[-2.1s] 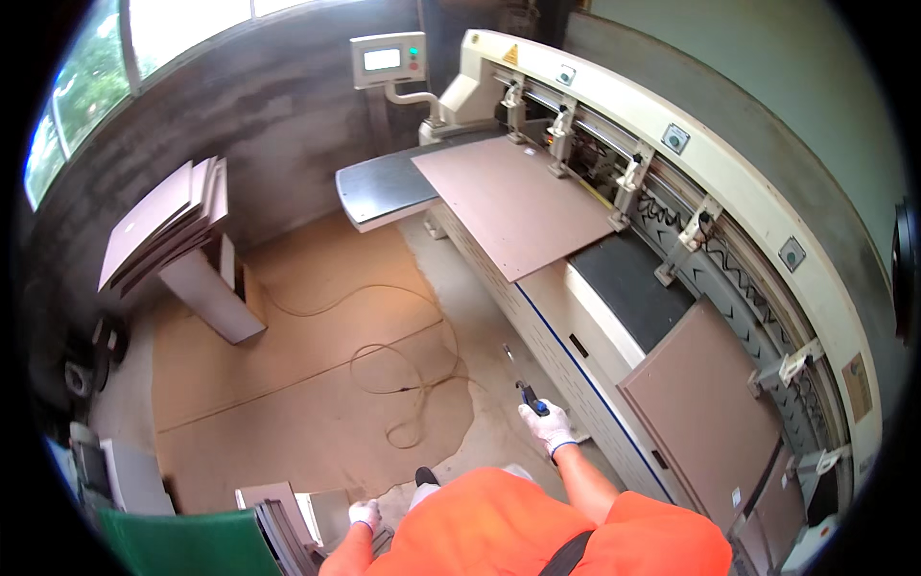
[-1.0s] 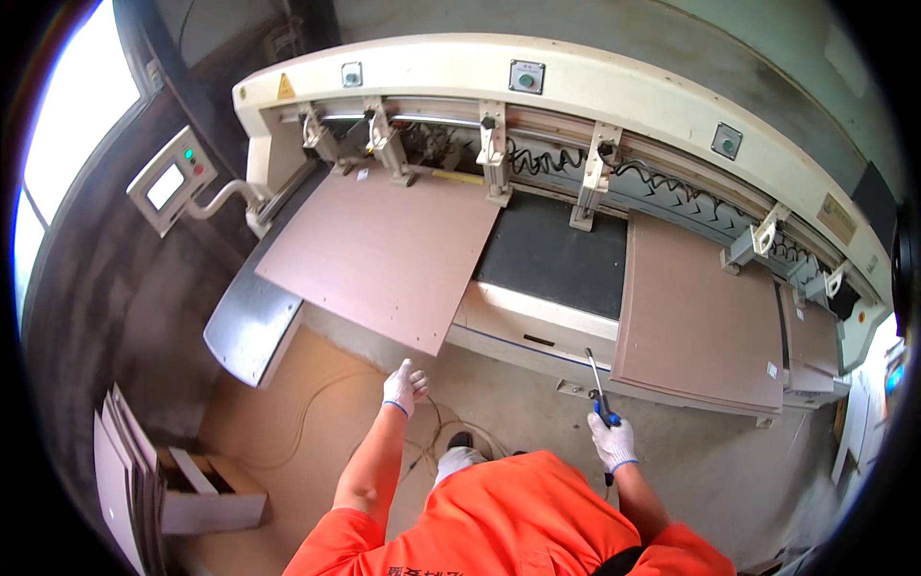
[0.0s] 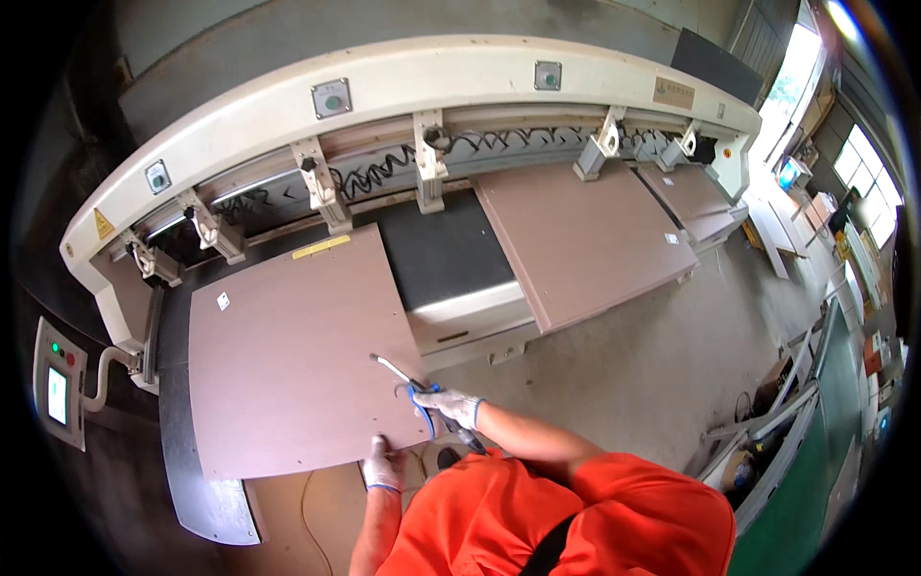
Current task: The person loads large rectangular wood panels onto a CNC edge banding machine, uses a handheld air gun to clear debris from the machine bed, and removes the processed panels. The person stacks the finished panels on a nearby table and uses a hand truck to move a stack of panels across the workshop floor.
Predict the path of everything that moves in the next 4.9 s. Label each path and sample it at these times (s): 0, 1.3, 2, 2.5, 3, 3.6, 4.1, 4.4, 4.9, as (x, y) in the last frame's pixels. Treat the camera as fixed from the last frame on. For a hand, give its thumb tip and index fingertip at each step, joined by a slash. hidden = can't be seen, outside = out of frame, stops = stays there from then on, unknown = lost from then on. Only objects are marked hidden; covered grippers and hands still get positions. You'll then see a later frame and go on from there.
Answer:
blue and black air gun: (426, 399) (691, 281) (680, 269) (434, 504) outside outside outside hidden outside
pink wood panel with yellow tape: (299, 357) (588, 257) (598, 231) (571, 235) stops
left hand: (375, 435)/(382, 434) (476, 380)/(479, 383) (522, 338)/(522, 341) (415, 558)/(420, 552) outside unknown
right hand: (413, 397)/(419, 409) (687, 276)/(687, 284) (670, 267)/(671, 272) (450, 504)/(447, 491) outside/(319, 575) outside outside unknown

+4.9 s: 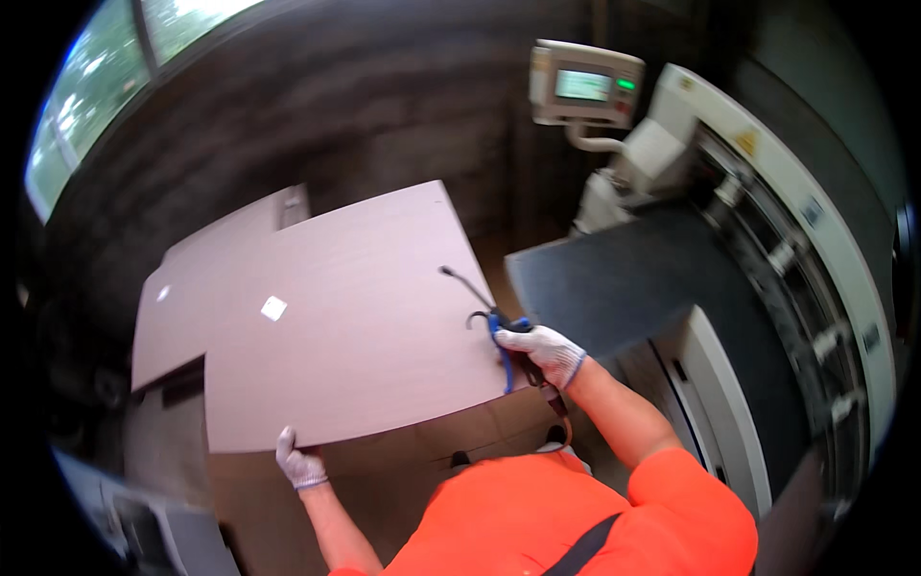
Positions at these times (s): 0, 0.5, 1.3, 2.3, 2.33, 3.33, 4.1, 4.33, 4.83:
blue and black air gun: (505, 331) (670, 380) (666, 373) (788, 280) (790, 275) (746, 357) stops
pink wood panel with yellow tape: (798, 521) (798, 521) (798, 521) (798, 521) (798, 521) (798, 521) (800, 530) (801, 533) (792, 543)
pink wood panel with white label: (345, 324) (613, 315) (692, 286) (693, 284) (694, 283) (699, 298) stops
left hand: (287, 430)/(288, 419) (504, 411)/(501, 394) (627, 371)/(622, 369) (656, 371)/(648, 370) (657, 370)/(649, 370) (675, 439)/(667, 443) (753, 520)/(745, 517) (754, 520)/(750, 517) (762, 501)/(747, 498)
right hand: (499, 335)/(498, 345) (684, 374)/(680, 380) (684, 363)/(680, 372) (794, 272)/(797, 282) (797, 270)/(799, 280) (758, 384)/(753, 394) outside unknown

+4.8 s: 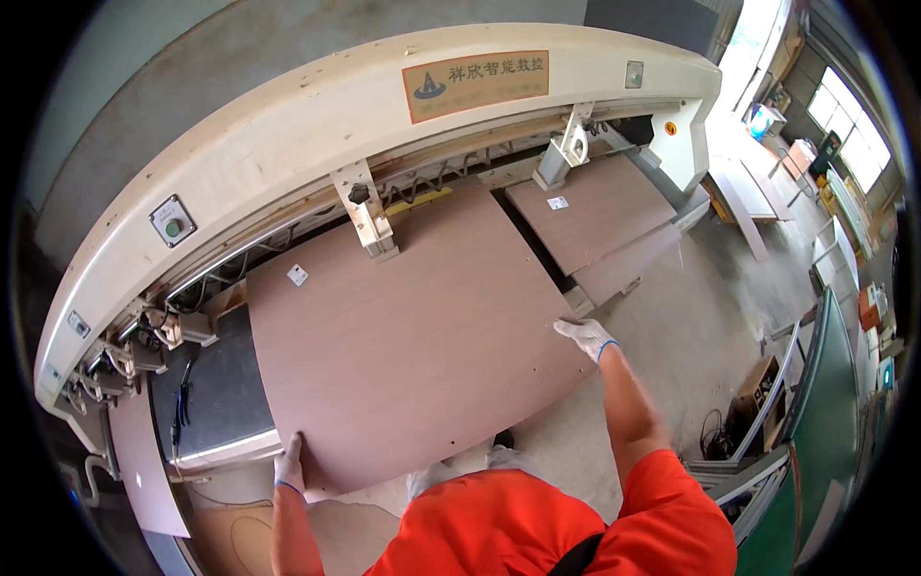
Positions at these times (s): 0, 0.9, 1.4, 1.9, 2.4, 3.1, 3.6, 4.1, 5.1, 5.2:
pink wood panel with yellow tape: (410, 338) (415, 376) (416, 353) (416, 351) (393, 360) (397, 369) (423, 409) (414, 399) (405, 375) (402, 370)
left hand: (295, 435)/(302, 438) (302, 461)/(312, 455) (295, 440)/(307, 437) (281, 425)/(294, 423) (260, 421)/(273, 416) (262, 431)/(275, 427) (299, 486)/(311, 480) (286, 332)/(275, 327) (228, 370)/(248, 363) (230, 375)/(252, 365)
right hand: (557, 323)/(561, 324) (584, 372)/(586, 374) (577, 343)/(572, 349) (576, 356)/(561, 361) (554, 366)/(548, 368) (570, 443)/(550, 429) (577, 438)/(564, 426) (580, 448)/(566, 436) (570, 460)/(541, 449) (575, 459)/(547, 448)

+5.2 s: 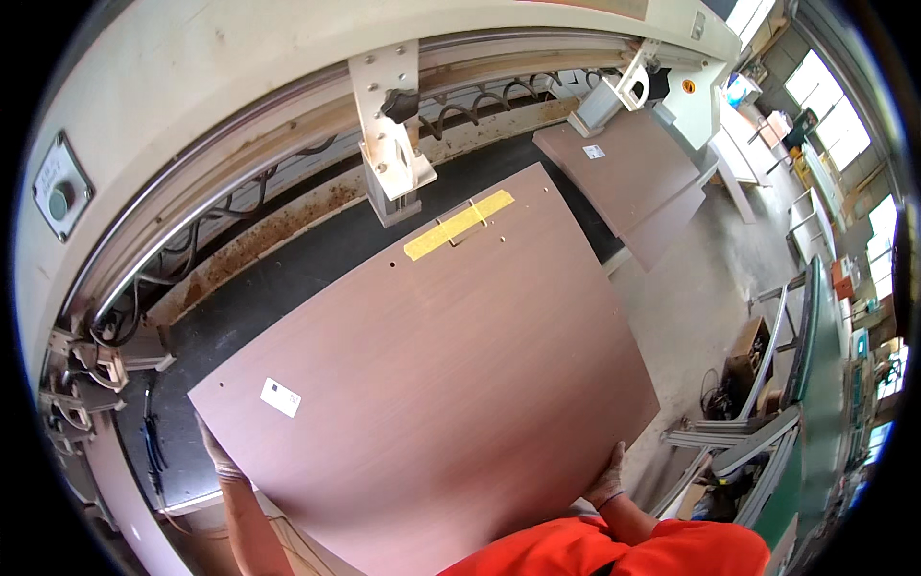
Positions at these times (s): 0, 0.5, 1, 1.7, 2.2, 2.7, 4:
pink wood panel with yellow tape: (435, 382) (440, 384) (546, 331) (774, 245) (791, 222) (792, 175) (768, 138)
left hand: (195, 414)/(219, 391) (200, 420)/(218, 400) (142, 462)/(157, 429) (790, 150)/(742, 121) (784, 126)/(766, 122) (789, 121)/(772, 113) (771, 121)/(761, 120)
right hand: (626, 440)/(589, 431) (631, 406)/(608, 397) (655, 412)/(633, 403) (775, 363)/(762, 346) (794, 320)/(784, 305) (806, 249)/(796, 242) (787, 174)/(778, 173)

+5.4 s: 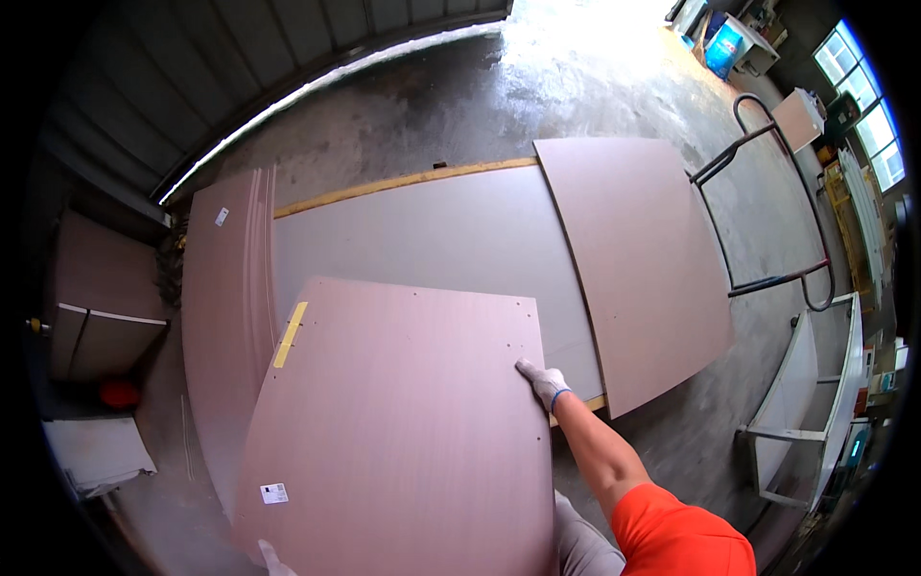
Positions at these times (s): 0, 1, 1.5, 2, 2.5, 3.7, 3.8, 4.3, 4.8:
pink wood panel with yellow tape: (403, 432) (456, 398) stops
flatbed hand truck with metal handle: (460, 252) (460, 252) (460, 252) (614, 311) (630, 381) (667, 527) (673, 531) (681, 554) (688, 570)
white two-tier wheeled table: (806, 403) (806, 403) (806, 403) (814, 404) (816, 395) (832, 390) (829, 393) (836, 394) (839, 402)
left hand: (264, 542)/(277, 537) (406, 569)/outside (724, 441)/(710, 425) (813, 295)/(800, 287) (802, 371)/(790, 370) outside outside (742, 568)/(740, 567) outside
right hand: (519, 365)/(526, 380) (621, 550)/(624, 543) (766, 495)/(766, 496) (804, 440)/(817, 437) (799, 441)/(814, 426) (806, 458)/(816, 434) (805, 460)/(814, 439) (809, 451)/(817, 429) (810, 444)/(817, 426)

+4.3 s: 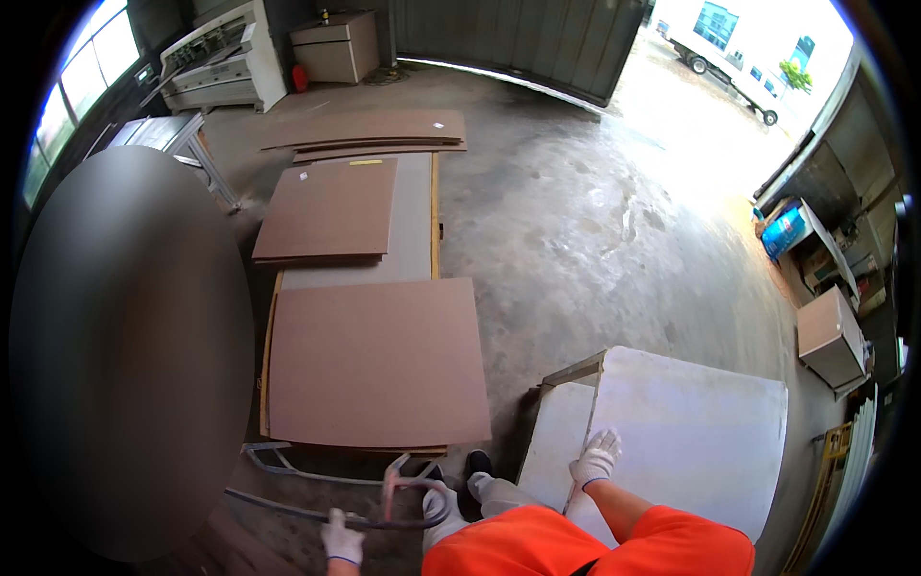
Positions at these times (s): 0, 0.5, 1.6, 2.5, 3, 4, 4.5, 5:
flatbed hand truck with metal handle: (360, 274) (332, 323) (333, 385) stops
white two-tier wheeled table: (676, 439) (675, 443) (659, 405) stops
large plain pink wood panel: (377, 363) (377, 363) (377, 363) (331, 474) (332, 473) (312, 439) (312, 418) (286, 380)
left hand: (328, 510)/(331, 510) (296, 561)/(297, 566) unknown
right hand: (574, 464)/(608, 431) (587, 469)/(613, 435) (603, 478)/(603, 463) (330, 424)/(324, 398) (385, 415)/(386, 391) (406, 440)/(412, 407) (456, 454)/(462, 451) (497, 332)/(502, 334)

